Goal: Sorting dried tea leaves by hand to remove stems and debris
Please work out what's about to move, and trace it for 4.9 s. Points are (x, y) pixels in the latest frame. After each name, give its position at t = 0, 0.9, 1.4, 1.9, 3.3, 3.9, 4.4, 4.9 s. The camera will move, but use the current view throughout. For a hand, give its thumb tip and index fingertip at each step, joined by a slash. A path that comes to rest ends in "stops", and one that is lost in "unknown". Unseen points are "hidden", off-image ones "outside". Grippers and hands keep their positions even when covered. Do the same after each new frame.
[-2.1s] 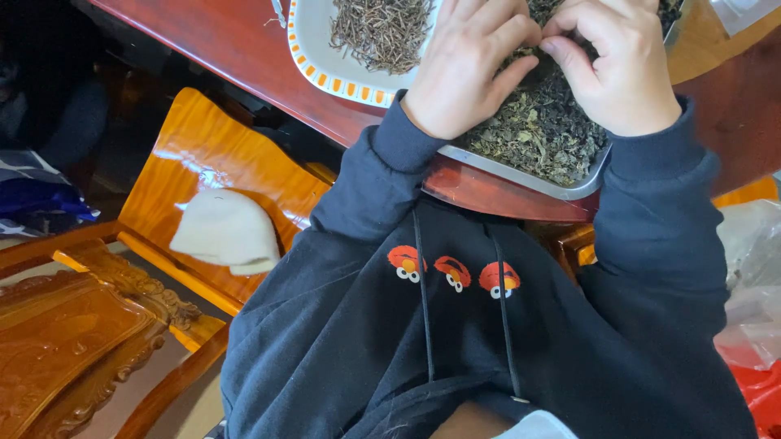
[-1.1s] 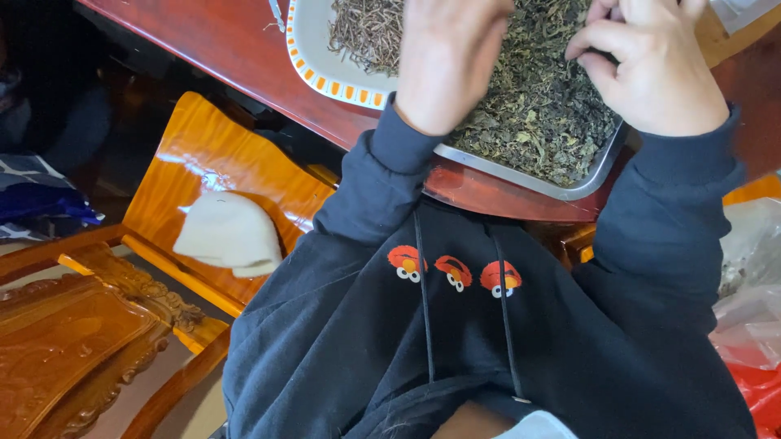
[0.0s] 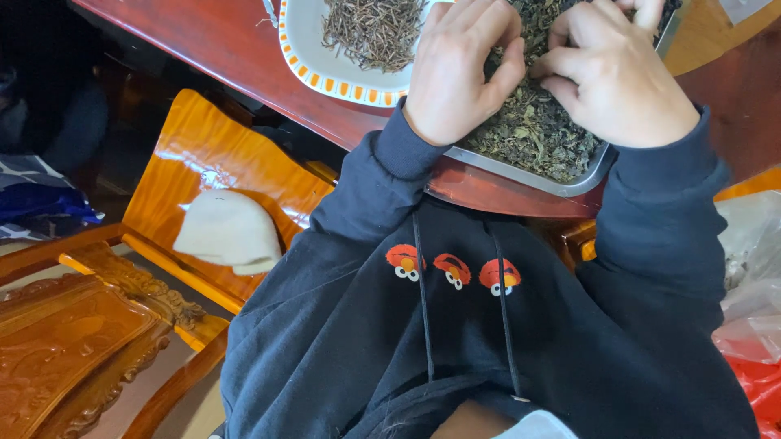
left hand: (512, 37)/(501, 49) (528, 35)/(522, 42) unknown
right hand: (544, 63)/(550, 75) (574, 41)/(569, 50) (538, 44)/(533, 48) (538, 36)/(551, 44) (535, 56)/(548, 61) (535, 43)/(547, 48) (522, 77)/(532, 81) (530, 73)/(537, 89)

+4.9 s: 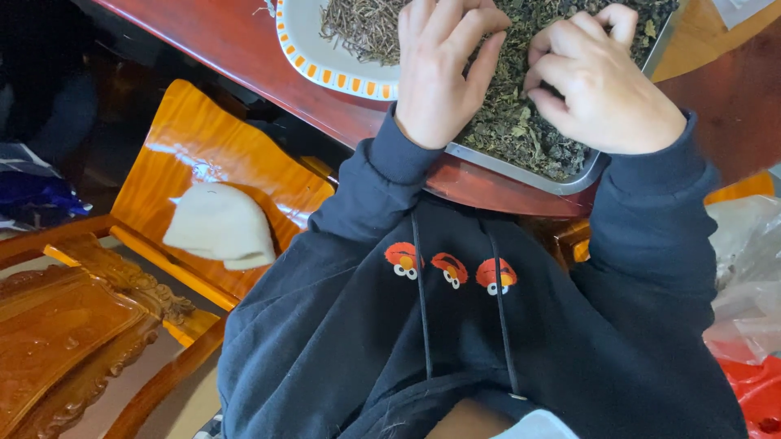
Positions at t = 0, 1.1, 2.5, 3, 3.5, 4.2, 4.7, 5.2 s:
left hand: (498, 27)/(499, 26) (529, 63)/(532, 67) (510, 48)/(504, 58) (506, 60)/(504, 69) (451, 35)/(459, 45) (495, 30)/(487, 43) (500, 38)/(492, 50) (500, 43)/(491, 50)
right hand: (533, 73)/(539, 90) (527, 72)/(541, 69) (542, 39)/(550, 48) (524, 57)/(533, 60) (540, 39)/(543, 45) (519, 49)/(512, 48) (575, 16)/(567, 20) (534, 40)/(542, 58)

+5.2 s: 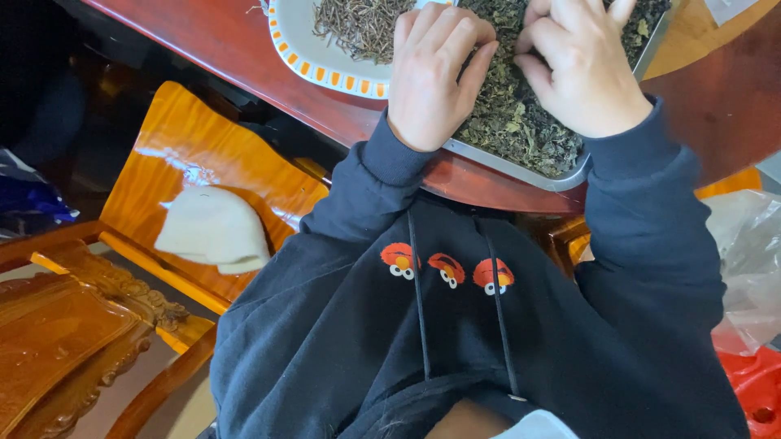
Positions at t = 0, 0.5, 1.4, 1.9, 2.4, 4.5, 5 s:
left hand: (494, 38)/(486, 45) (513, 57)/(499, 53) (416, 15)/(413, 17) (488, 38)/(482, 41) (506, 58)/(506, 43) (479, 44)/(479, 43) (485, 48)/(484, 49)
right hand: (527, 37)/(535, 55) (513, 53)/(525, 58) (567, 22)/(567, 28) unknown

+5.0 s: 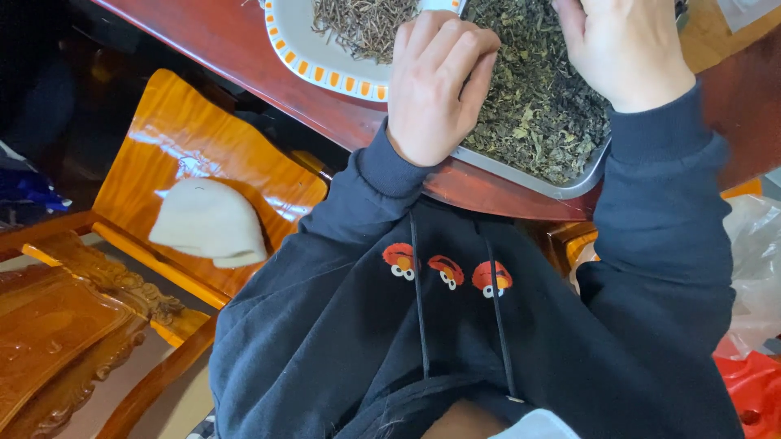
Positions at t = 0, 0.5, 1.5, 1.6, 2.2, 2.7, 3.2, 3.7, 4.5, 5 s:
left hand: (493, 49)/(492, 50) (495, 53)/(498, 44) (459, 49)/(459, 46) (492, 70)/(490, 65) (514, 88)/(513, 84) (512, 92)/(513, 88) (524, 106)/(524, 99) (526, 116)/(520, 106) (517, 104)/(507, 107) (511, 103)/(497, 111)

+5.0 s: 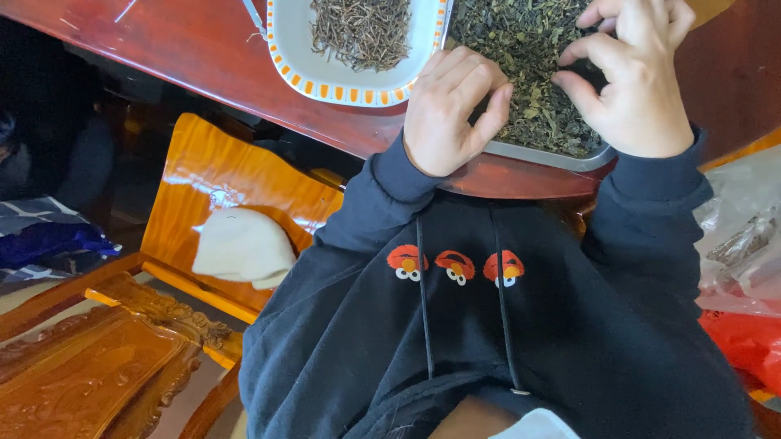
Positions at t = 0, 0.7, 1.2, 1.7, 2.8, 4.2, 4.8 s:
left hand: (507, 85)/(496, 95) (443, 56)/(445, 54) (494, 89)/(496, 75) (489, 91)/(490, 91) (516, 118)/(523, 108) (457, 109)/(470, 103) (490, 111)/(498, 97)
right hand: (554, 65)/(573, 62) (520, 98)/(534, 97) (534, 86)/(538, 102) (536, 97)/(541, 99) (524, 104)/(527, 115) (507, 96)/(510, 110) (513, 96)/(518, 109)

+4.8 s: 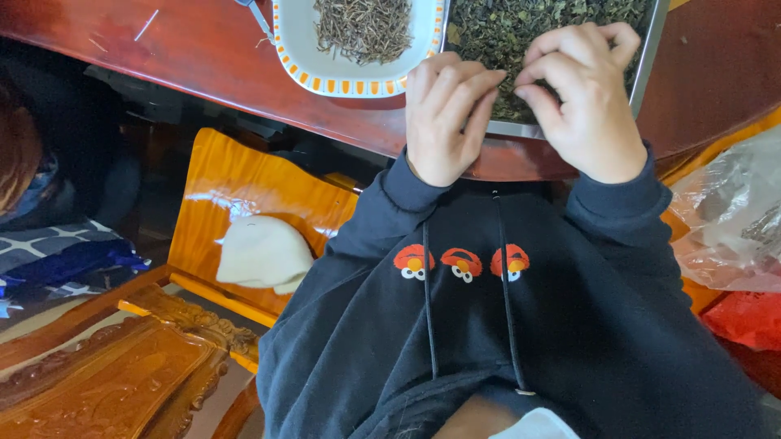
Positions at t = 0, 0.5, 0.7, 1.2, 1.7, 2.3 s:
left hand: (493, 89)/(500, 74) (514, 96)/(512, 88) (476, 79)/(481, 84) (466, 78)/(469, 61) (494, 95)/(502, 77) (518, 90)/(528, 70)
right hand: (516, 75)/(522, 88) (515, 83)/(525, 92) (531, 72)/(533, 78) (531, 86)/(527, 89) (535, 79)/(532, 87) (546, 77)/(550, 78)

